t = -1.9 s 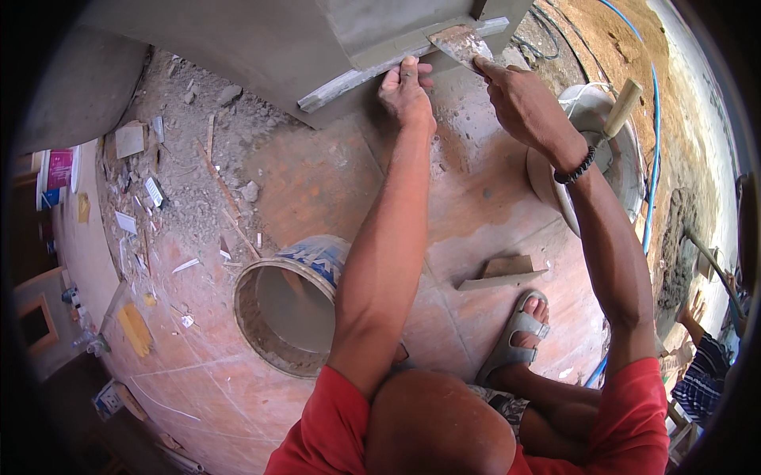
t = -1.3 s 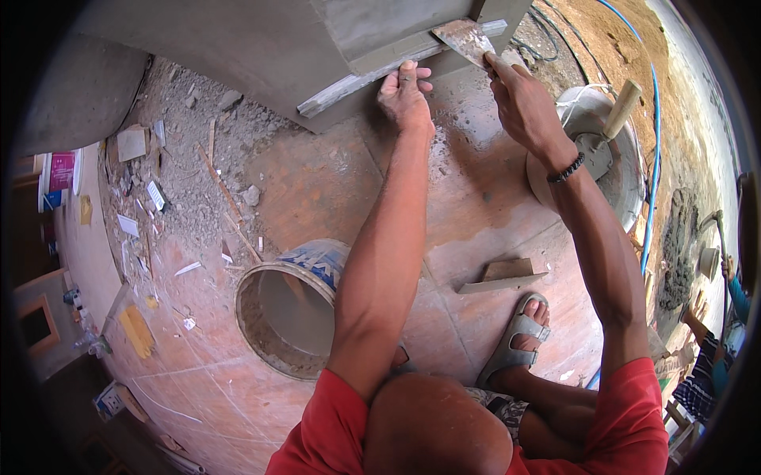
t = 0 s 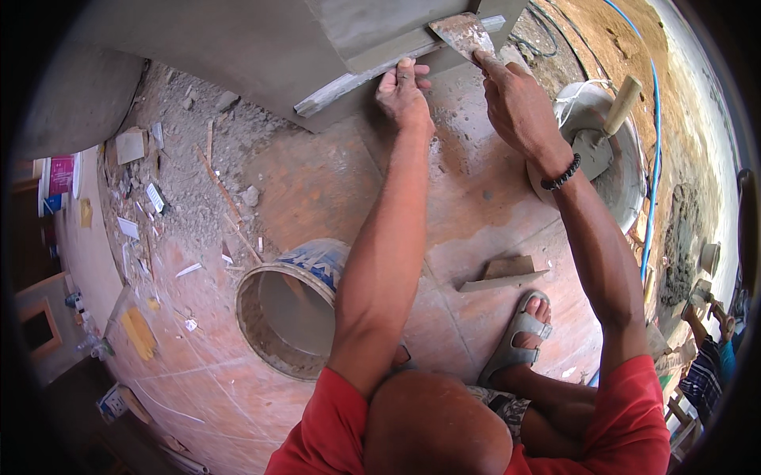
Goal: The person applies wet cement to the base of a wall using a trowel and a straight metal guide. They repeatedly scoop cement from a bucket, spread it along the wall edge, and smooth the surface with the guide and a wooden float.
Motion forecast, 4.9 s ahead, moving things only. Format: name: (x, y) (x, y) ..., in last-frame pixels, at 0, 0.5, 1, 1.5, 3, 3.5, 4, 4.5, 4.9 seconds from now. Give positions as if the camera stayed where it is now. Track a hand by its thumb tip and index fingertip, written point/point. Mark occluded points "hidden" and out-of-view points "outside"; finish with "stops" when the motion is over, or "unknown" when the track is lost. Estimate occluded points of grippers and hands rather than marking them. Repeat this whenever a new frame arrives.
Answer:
metal putty knife: (470, 43) (477, 53) (474, 55) (455, 72) (394, 76) (402, 97) (397, 75) (418, 92) (422, 66)
left hand: (406, 57)/(414, 61) (406, 56)/(414, 61) (405, 57)/(414, 61) (406, 57)/(413, 61) (403, 76)/(412, 70) (391, 73)/(411, 65) (408, 77)/(414, 65) (408, 63)/(414, 61) (406, 61)/(417, 56)
right hand: (494, 83)/(482, 57) (509, 90)/(487, 65) (504, 93)/(484, 68) (486, 107)/(468, 82) (413, 118)/(402, 88) (427, 140)/(412, 109) (415, 120)/(404, 89) (443, 143)/(430, 106) (442, 109)/(431, 80)

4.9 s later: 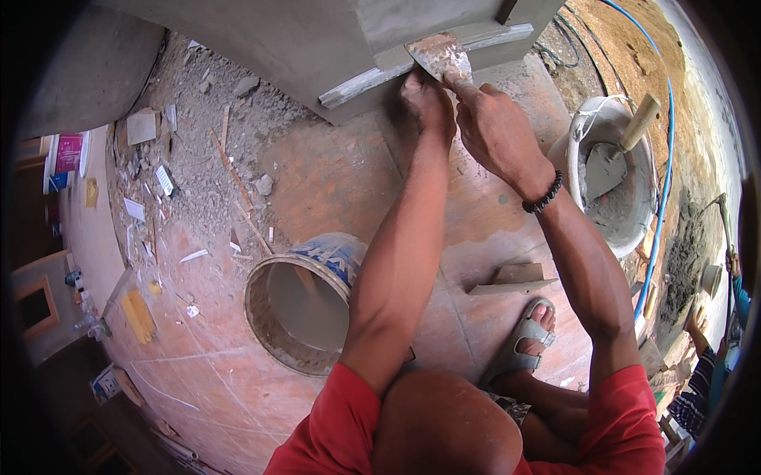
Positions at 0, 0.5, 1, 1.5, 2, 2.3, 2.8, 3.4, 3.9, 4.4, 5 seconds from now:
metal putty knife: (447, 67) (467, 56) (490, 60) (485, 53) (496, 49) (486, 51) (483, 71) (461, 64) (448, 63) (429, 66) (421, 70)
left hand: (430, 60)/(441, 56) (430, 57)/(441, 62) (432, 56)/(440, 63) (430, 57)/(437, 63) (431, 56)/(438, 62) (430, 56)/(436, 62) (430, 57)/(440, 67) (429, 58)/(439, 64) (432, 62)/(439, 56) (415, 67)/(423, 57) (429, 77)/(432, 65)
right hand: (465, 111)/(456, 81) (489, 100)/(476, 72) (517, 104)/(499, 74) (508, 92)/(494, 65) (517, 83)/(509, 61) (504, 84)/(495, 66) (507, 111)/(496, 85) (484, 106)/(474, 79) (469, 107)/(458, 79) (450, 111)/(440, 81) (439, 115)/(431, 83)

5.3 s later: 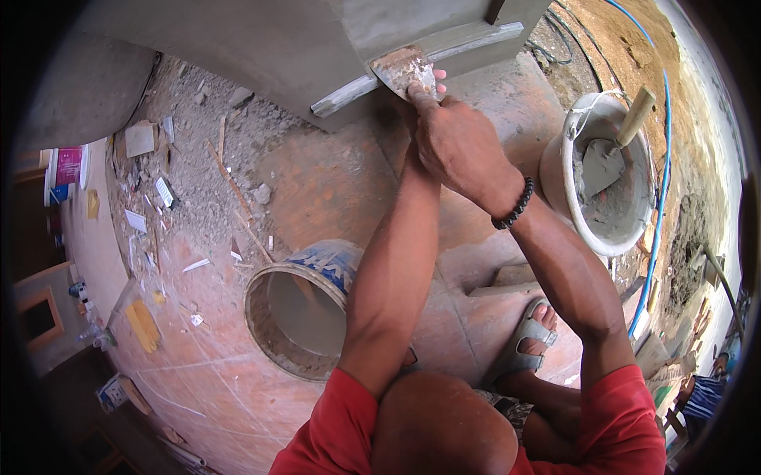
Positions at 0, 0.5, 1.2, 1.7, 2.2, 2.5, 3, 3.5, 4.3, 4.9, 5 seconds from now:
metal putty knife: (411, 78) (408, 80) (442, 64) (465, 59) (483, 53) (491, 69) (513, 80) (535, 102) (637, 121) (592, 185) (591, 183)
left hand: (420, 83)/(425, 69) (402, 80)/(417, 70) (422, 64)/(432, 59) (425, 61)/(436, 68) (425, 61)/(430, 67) (424, 61)/(430, 67) (428, 62)/(436, 69) (428, 65)/(432, 69) (429, 60)/(428, 62) (421, 59)/(421, 65) (420, 59)/(420, 65)
right hand: (430, 125)/(424, 92) (425, 127)/(419, 94) (462, 109)/(452, 80) (489, 103)/(476, 73) (507, 92)/(492, 63) (517, 107)/(499, 79) (535, 123)/(522, 94) (564, 117)/(533, 105) (678, 180)/(648, 144) (616, 230)/(601, 205) (614, 228)/(599, 206)

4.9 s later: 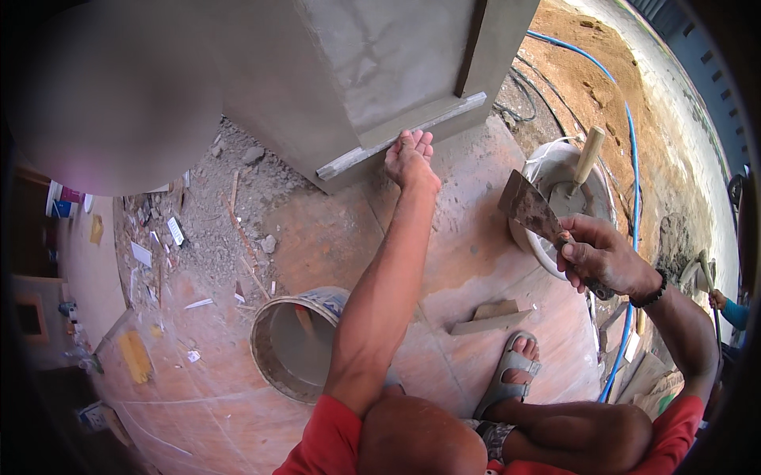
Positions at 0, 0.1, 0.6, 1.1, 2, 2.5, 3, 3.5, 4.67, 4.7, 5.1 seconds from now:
metal putty knife: (542, 218) (541, 217) (522, 195) (467, 139) (444, 129) (427, 135) (435, 151) (470, 173) (505, 171) stops
right hand: (565, 250)/(554, 235) (564, 249)/(551, 235) (546, 229)/(528, 215) (493, 181)/(477, 153) (464, 169)/(452, 137) (447, 175)/(438, 147) (455, 193)/(446, 162) (491, 218)/(482, 182) (525, 219)/(512, 185) stops

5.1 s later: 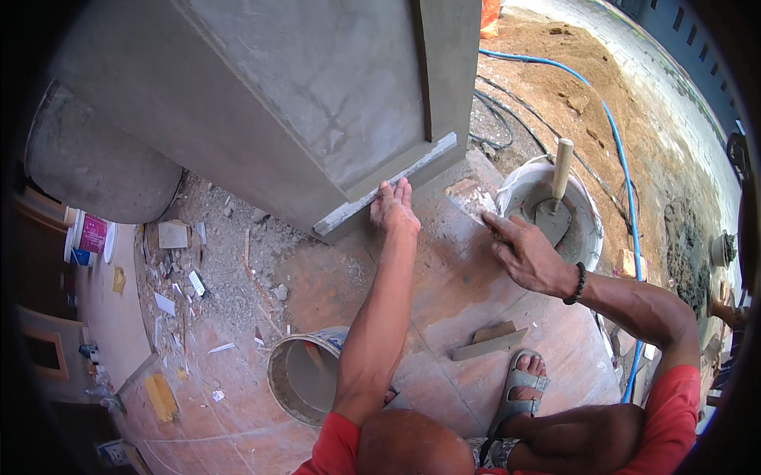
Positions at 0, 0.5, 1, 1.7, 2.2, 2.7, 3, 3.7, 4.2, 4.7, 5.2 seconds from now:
metal putty knife: (477, 204) (477, 205) (478, 205) (478, 206) (477, 208) (476, 208) (480, 207) (500, 233) (475, 265) (454, 274) (480, 265)
straight metal guide bar: (386, 183) (387, 183) (387, 183) (387, 184) (387, 184) (390, 186) (405, 197) (368, 234) (335, 261) (363, 259) (420, 228)
left hand: (381, 181)/(384, 185) (382, 178)/(384, 183) (383, 177)/(382, 183) (383, 177)/(383, 185) (383, 177)/(384, 185) (389, 177)/(387, 185) (409, 191)/(400, 198) (386, 243)/(377, 224) (372, 268)/(359, 244) (400, 263)/(393, 247) (466, 247)/(464, 223)
right hand: (499, 245)/(486, 215) (501, 244)/(487, 216) (502, 245)/(487, 217) (501, 246)/(488, 217) (500, 246)/(486, 218) (499, 246)/(486, 218) (504, 247)/(488, 216) (522, 246)/(504, 239) (500, 274)/(483, 277) (482, 286)/(459, 286) (516, 285)/(481, 282)

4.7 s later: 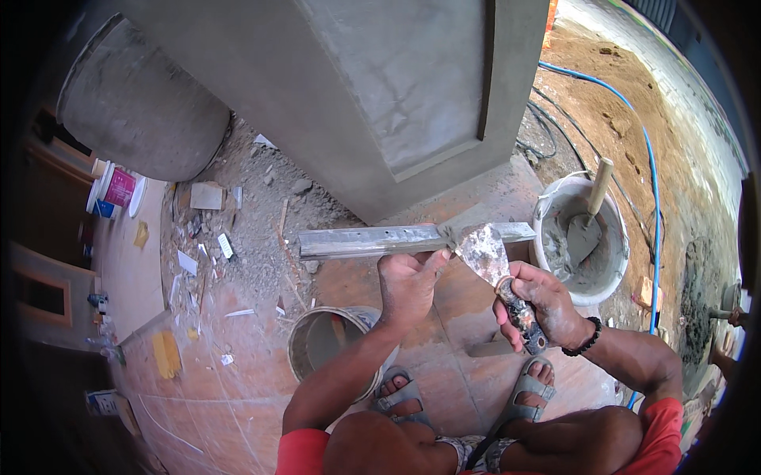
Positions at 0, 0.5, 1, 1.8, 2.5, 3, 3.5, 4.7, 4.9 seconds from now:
metal putty knife: (493, 268) (523, 261) (623, 238) (569, 244) (596, 232) (515, 268) (518, 272) (529, 259) (533, 253)
straight metal guide bar: (415, 240) (469, 217) (482, 174) (482, 202) (291, 275) (270, 223) (293, 226) stops
wooden float: (490, 346) (490, 346) (490, 346) (490, 346) (490, 346) (490, 346) hidden (496, 369) (500, 370)
left hand: (444, 251)/(438, 235) (510, 243)/(512, 220) (532, 199)/(519, 172) (528, 211)/(524, 196) (248, 270)/(251, 254) (236, 235)/(240, 242) (482, 327)/(472, 304) (511, 299)/(509, 283) (517, 285)/(514, 275)
right hand: (519, 283)/(496, 281) (553, 284)/(521, 278) (642, 262)/(619, 257) (586, 277)/(564, 276) (622, 263)/(598, 262) (534, 279)/(521, 282) (517, 290)/(508, 279) (509, 360)/(495, 349) (515, 365)/(501, 351)

